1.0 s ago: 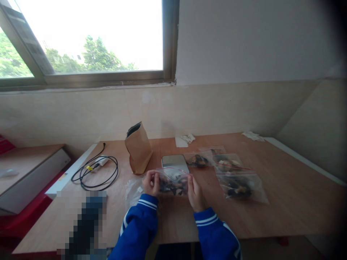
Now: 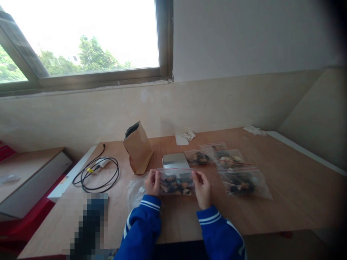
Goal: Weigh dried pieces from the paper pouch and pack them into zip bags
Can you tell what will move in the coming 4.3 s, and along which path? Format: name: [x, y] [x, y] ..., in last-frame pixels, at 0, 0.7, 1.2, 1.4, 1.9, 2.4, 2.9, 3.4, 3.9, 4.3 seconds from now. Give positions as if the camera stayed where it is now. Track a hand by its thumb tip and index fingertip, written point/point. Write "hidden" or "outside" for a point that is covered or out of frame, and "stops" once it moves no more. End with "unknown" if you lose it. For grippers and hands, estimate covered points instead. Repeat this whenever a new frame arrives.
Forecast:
left hand: [159, 172]/[160, 175] [159, 174]/[160, 179] [161, 175]/[161, 180] [160, 175]/[161, 178] [161, 173]/[162, 172] [166, 176]/[165, 176] [167, 177]/[166, 176] [165, 175]/[165, 174] [167, 175]/[167, 177] [169, 176]/[168, 176]

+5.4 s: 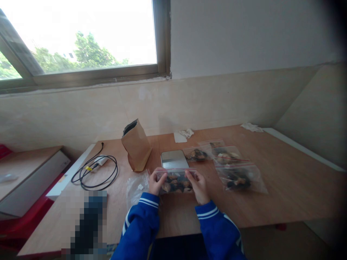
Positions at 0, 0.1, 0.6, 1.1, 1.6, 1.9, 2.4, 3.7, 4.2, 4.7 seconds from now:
clear zip bag filled with dried pieces: [176, 182] [176, 182] [175, 183] [175, 183] [175, 183] [175, 184] [176, 186] [176, 185] [177, 185] [202, 166]
left hand: [167, 173]/[166, 173] [167, 173]/[166, 173] [168, 174]/[167, 174] [170, 176]/[168, 176] [171, 176]/[171, 178] [172, 177]/[171, 178] [175, 180]/[174, 180] [171, 176]/[174, 182] [160, 171]/[167, 174] [162, 171]/[169, 180]
right hand: [186, 172]/[185, 173] [186, 172]/[184, 173] [183, 174]/[182, 173] [184, 175]/[182, 173] [181, 177]/[179, 175] [181, 177]/[179, 176] [177, 180]/[175, 179] [185, 173]/[177, 179] [190, 174]/[179, 175] [217, 148]/[215, 164]

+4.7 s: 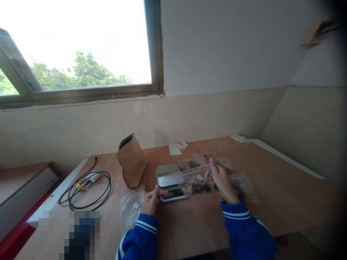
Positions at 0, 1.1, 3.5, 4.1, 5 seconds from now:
brown paper pouch with red label: [132, 162] [134, 160] [153, 179] [151, 173] [143, 164]
left hand: [158, 187]/[166, 196] [136, 178]/[130, 174] [140, 183]/[138, 174] [138, 185]/[137, 176] [137, 184]/[137, 177]
right hand: [210, 161]/[210, 177] [194, 173]/[195, 166] [153, 177]/[148, 172] [175, 178]/[169, 177] [169, 181]/[171, 167]

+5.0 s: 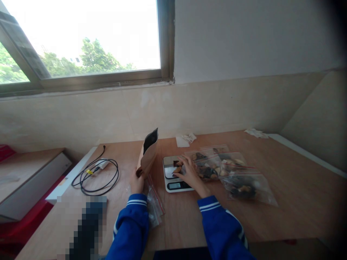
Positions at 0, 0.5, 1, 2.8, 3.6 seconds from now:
brown paper pouch with red label: [149, 154] [149, 154] [149, 154] [159, 171] [151, 158]
right hand: [175, 172]/[177, 158] [176, 172]/[177, 168] [180, 176]/[178, 166] [156, 177]/[151, 172] [181, 167]/[179, 161]

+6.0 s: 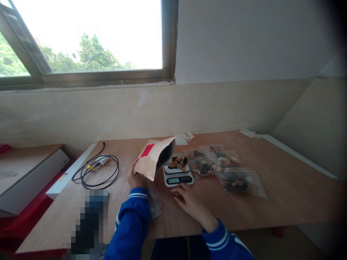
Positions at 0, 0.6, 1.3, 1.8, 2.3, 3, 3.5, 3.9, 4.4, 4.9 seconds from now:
brown paper pouch with red label: [154, 157] [154, 158] [159, 163] [164, 174] [158, 168] [154, 161] [147, 153] stops
handful of dark dried pieces: hidden hidden hidden hidden hidden [168, 161] [173, 153] [170, 159] [169, 161] [169, 161]
right hand: [178, 196]/[172, 194] [176, 169]/[171, 165] [169, 171]/[162, 171] unknown

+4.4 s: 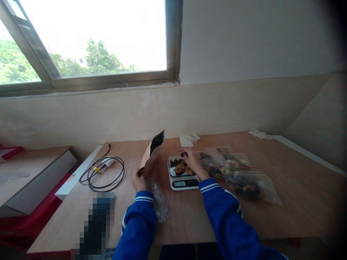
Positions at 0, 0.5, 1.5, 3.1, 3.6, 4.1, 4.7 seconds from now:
brown paper pouch with red label: [152, 154] [154, 155] [156, 154] [161, 164] [166, 170] [159, 164] [157, 162]
left hand: [142, 173]/[143, 166] [142, 173]/[142, 165] [142, 173]/[144, 166] [142, 170]/[144, 162] [144, 168]/[145, 163] [149, 169]/[147, 163] [142, 171]/[142, 164]
right hand: [185, 154]/[178, 151] [188, 155]/[183, 153] [172, 167]/[169, 167] [168, 171]/[159, 168] unknown

